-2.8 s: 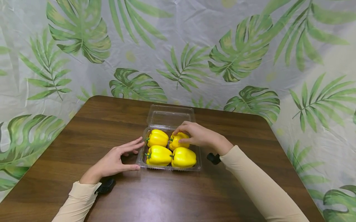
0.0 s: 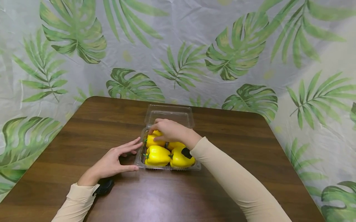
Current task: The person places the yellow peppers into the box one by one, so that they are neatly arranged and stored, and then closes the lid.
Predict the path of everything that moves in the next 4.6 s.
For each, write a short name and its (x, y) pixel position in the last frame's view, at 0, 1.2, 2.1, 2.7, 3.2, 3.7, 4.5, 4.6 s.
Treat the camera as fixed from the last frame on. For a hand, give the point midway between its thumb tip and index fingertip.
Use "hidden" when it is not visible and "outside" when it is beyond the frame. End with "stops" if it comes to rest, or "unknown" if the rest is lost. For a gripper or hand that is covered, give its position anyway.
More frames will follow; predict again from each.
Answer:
clear plastic clamshell box: (169, 146) (169, 146) (169, 146) (170, 145) (171, 143) (172, 142) (173, 137) (173, 136)
yellow bell pepper: (156, 139) (167, 135) stops
left hand: (144, 155) (142, 138) (147, 124) (150, 126) (150, 123) (150, 119) (152, 114) (152, 114)
right hand: (155, 138) (191, 123) (198, 127) (197, 127) (198, 124) (199, 121) (201, 117) (202, 116)

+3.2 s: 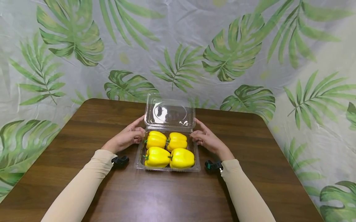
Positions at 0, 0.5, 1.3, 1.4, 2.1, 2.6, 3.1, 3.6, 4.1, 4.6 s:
left hand: (148, 124) (148, 120) (150, 116) (149, 115) (148, 116) (149, 117) (151, 123) (150, 131) (150, 141) (149, 144)
right hand: (196, 126) (196, 122) (199, 118) (199, 117) (203, 116) (205, 122) (203, 127) (203, 135) (202, 141) (203, 148)

